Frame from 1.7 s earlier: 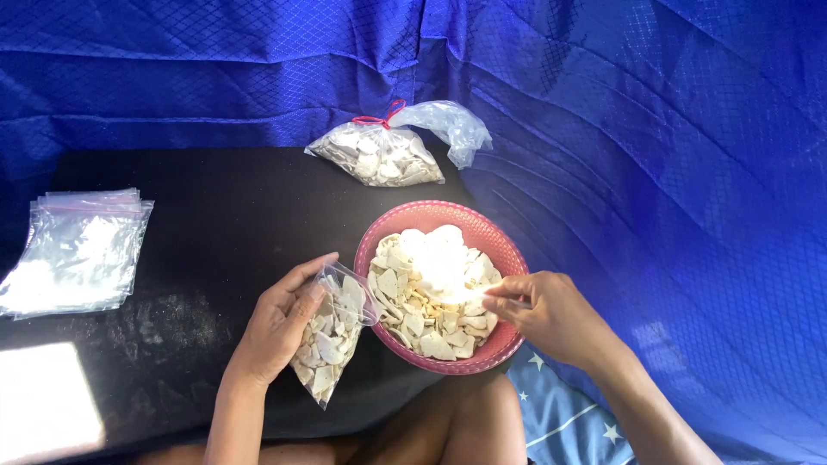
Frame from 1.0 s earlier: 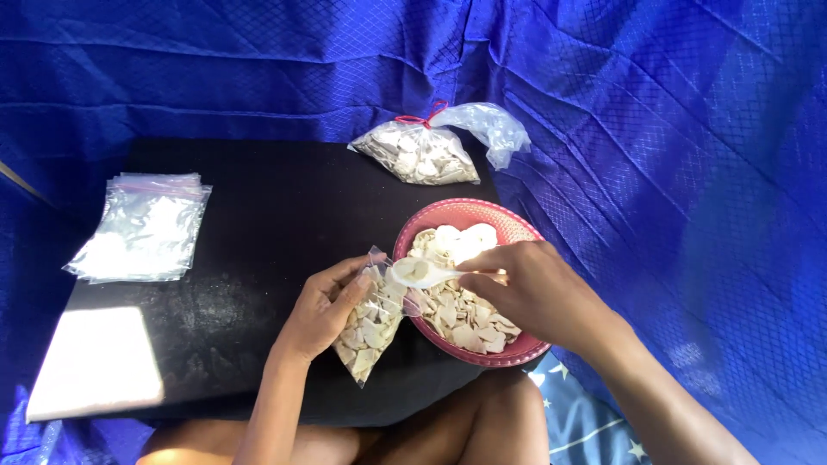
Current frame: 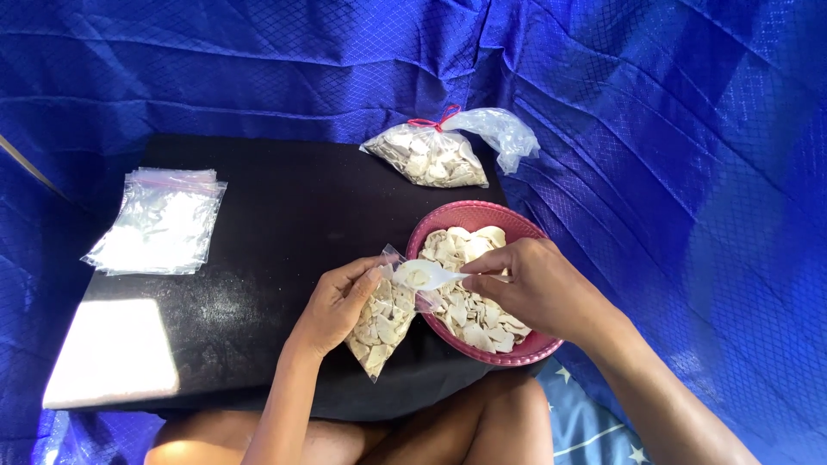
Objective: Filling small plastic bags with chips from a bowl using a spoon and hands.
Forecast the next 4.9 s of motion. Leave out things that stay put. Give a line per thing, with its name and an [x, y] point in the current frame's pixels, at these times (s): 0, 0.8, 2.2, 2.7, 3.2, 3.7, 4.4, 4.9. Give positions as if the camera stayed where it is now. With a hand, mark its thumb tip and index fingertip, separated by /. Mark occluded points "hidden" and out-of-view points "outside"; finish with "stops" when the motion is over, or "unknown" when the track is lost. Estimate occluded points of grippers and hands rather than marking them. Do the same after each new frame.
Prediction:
small clear zip bag of chips: [384, 318] [381, 310] [372, 303] [381, 306] [349, 280] [299, 274] [296, 270] [293, 277]
white plastic spoon: [442, 275] [527, 290] [485, 249] [492, 288] [504, 280] stops
left hand: [375, 278]/[392, 268] [371, 275]/[389, 258] [357, 269]/[377, 263] [366, 273]/[385, 268] [338, 258]/[342, 261] [285, 257]/[286, 260] [276, 254]/[282, 249] [286, 246]/[275, 245]
right hand: [476, 287]/[459, 280] [552, 300]/[545, 296] [518, 263]/[498, 268] [529, 295]/[509, 298] [429, 323]/[426, 302] [327, 321]/[348, 255] [286, 318]/[306, 253] [297, 315]/[303, 261]

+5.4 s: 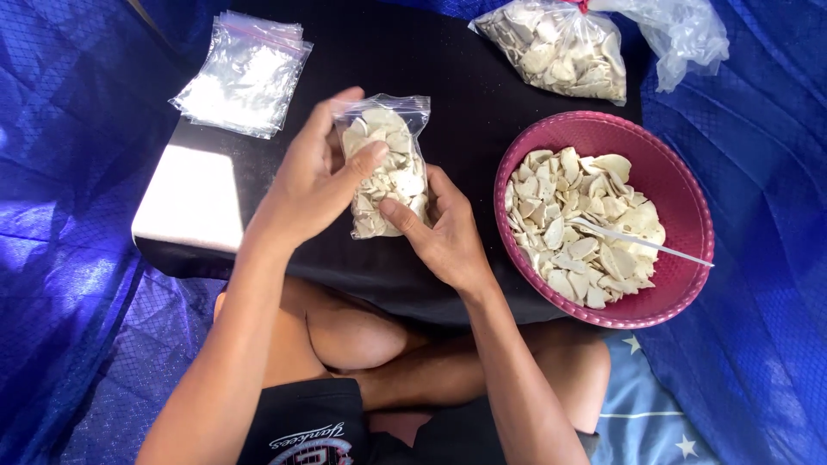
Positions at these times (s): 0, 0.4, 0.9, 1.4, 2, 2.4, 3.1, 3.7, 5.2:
small clear zip bag of chips: [386, 168] [387, 164] [390, 173] [385, 178] [387, 179] [389, 178] [391, 179] [411, 169] [360, 188]
left hand: [381, 154]/[359, 95] [367, 125]/[349, 79] [343, 100]/[356, 141] [341, 116]/[343, 125] [345, 153]/[340, 159] [350, 141]/[343, 158] [379, 132]/[373, 147] [417, 178]/[412, 160] [367, 173]/[375, 152]
right hand: [384, 207]/[394, 170] [377, 203]/[392, 172] [387, 209]/[399, 174] [386, 213]/[396, 173] [384, 215]/[395, 174] [388, 211]/[399, 176] [388, 211]/[400, 180] [391, 209]/[410, 175] [368, 129]/[392, 156]

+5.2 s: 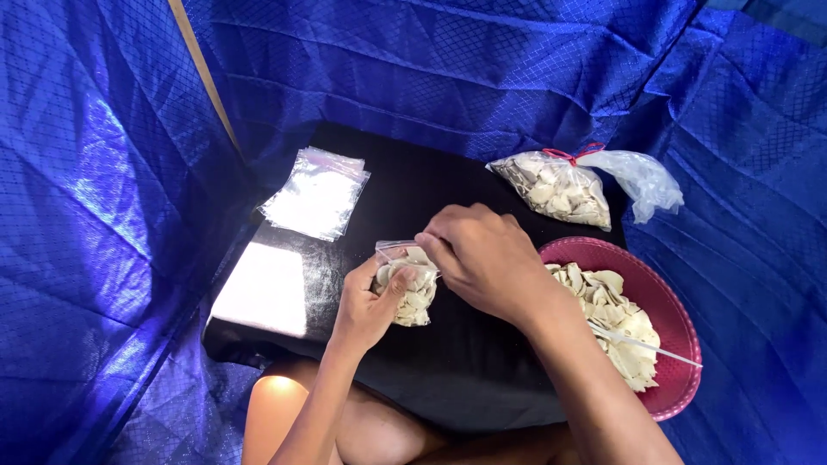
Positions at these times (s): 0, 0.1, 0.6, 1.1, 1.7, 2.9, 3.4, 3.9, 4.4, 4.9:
small clear zip bag of chips: [408, 283] [408, 284] [406, 262] [421, 302] [401, 311] [414, 332] [416, 335] [420, 331] [405, 289] [400, 283]
left hand: [412, 272]/[415, 256] [409, 269]/[415, 253] [416, 288]/[393, 258] [376, 273]/[359, 253] [383, 310]/[377, 301] [427, 320]/[431, 293] [428, 317]/[436, 295] [427, 304]/[434, 297] [403, 265]/[411, 253] [397, 259]/[405, 263]
right hand: [427, 241]/[438, 260] [423, 272]/[428, 258] [454, 249]/[468, 211] [456, 294]/[467, 255] [447, 308]/[438, 287] [439, 287]/[433, 287] [439, 283]/[431, 281] [438, 283]/[429, 283] [460, 291]/[453, 270] [458, 291]/[451, 272]

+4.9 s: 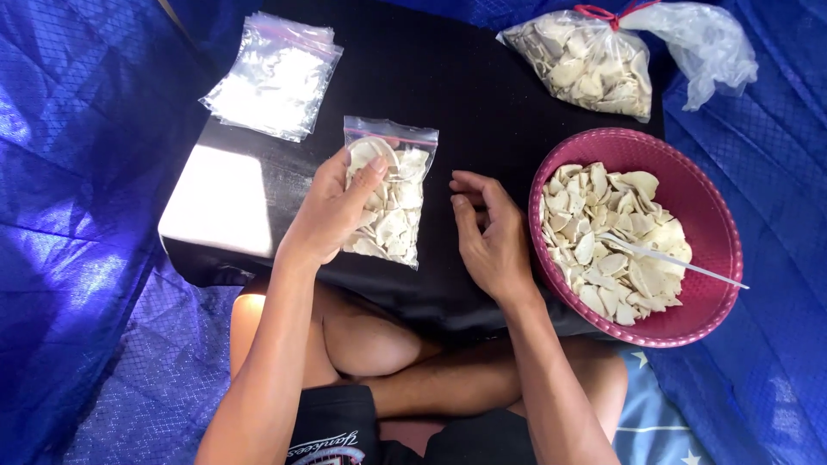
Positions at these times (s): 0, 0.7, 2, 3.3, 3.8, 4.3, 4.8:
small clear zip bag of chips: [386, 192] [385, 188] [406, 209] [404, 188] [400, 179] [395, 210] [419, 212]
left hand: [380, 163]/[392, 167] [378, 160]/[386, 165] [408, 175]/[414, 177] [400, 163]/[405, 142] [395, 152]/[402, 132] [387, 180]/[391, 146] [410, 172]/[430, 169]
right hand: [461, 200]/[452, 176] [442, 258]/[438, 223] [444, 257]/[444, 221] [445, 242]/[443, 211] [441, 232]/[443, 192] [435, 247]/[433, 208] [453, 248]/[440, 220]

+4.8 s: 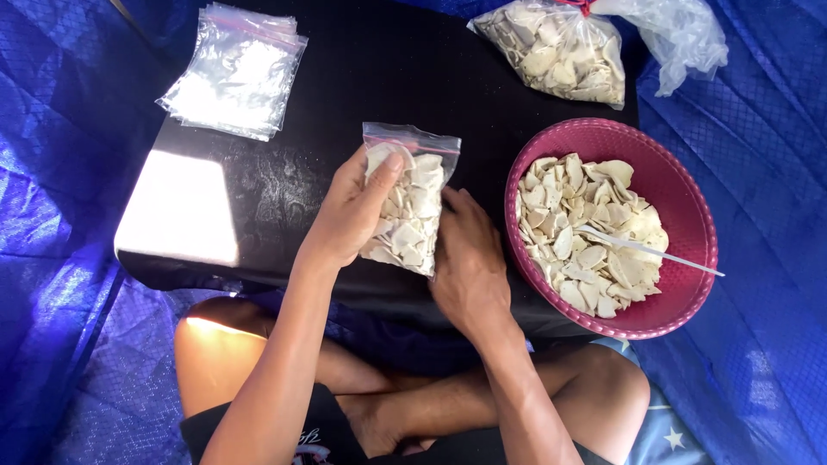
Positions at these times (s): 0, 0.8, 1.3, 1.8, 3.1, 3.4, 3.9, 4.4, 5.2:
small clear zip bag of chips: [406, 199] [402, 211] [410, 238] [421, 231] [418, 222] [417, 226] [418, 218] [458, 233] [462, 238]
white plastic spoon: [651, 251] [651, 251] [651, 251] [651, 251] [651, 251] [651, 251] [651, 251] [611, 229] [605, 224]
left hand: [395, 158]/[415, 155] [398, 165]/[423, 162] [397, 184]/[436, 159] [438, 227]/[442, 199] [442, 228]/[435, 202] [444, 224]/[438, 203] [431, 213]/[434, 194] [488, 222]/[483, 215] [485, 243]/[489, 223]
right hand: [440, 234]/[427, 207] [491, 198]/[474, 155] [432, 212]/[438, 218] [442, 187]/[445, 207] [432, 198]/[443, 201] [440, 195]/[437, 206] [541, 195]/[534, 168] [638, 245]/[625, 235] [607, 244]/[604, 255]

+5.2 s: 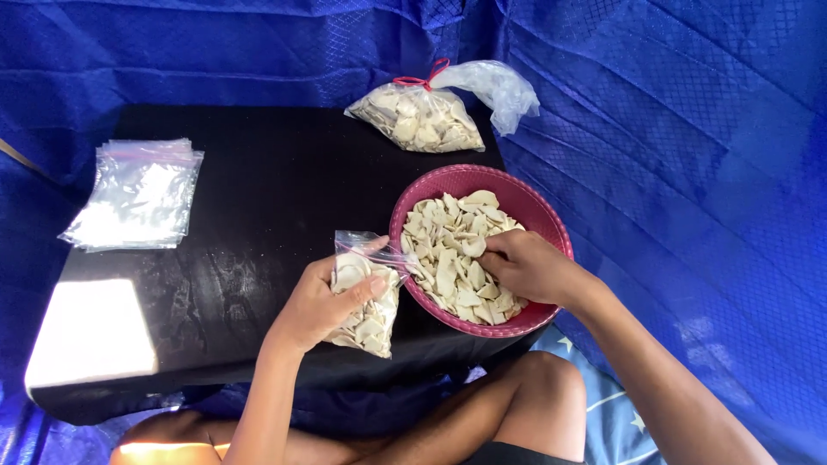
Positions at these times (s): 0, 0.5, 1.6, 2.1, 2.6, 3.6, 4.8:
white plastic spoon: [479, 251] [480, 249] [491, 232] [515, 242] [501, 239] [503, 265] hidden
left hand: [385, 294]/[386, 276] [369, 286]/[372, 267] [387, 295]/[386, 281] stops
right hand: [488, 266]/[492, 275] [509, 253]/[496, 267] [529, 230]/[515, 237] [547, 243]/[537, 252] [529, 240]/[521, 246] [529, 272]/[531, 290] [474, 284]/[481, 292]

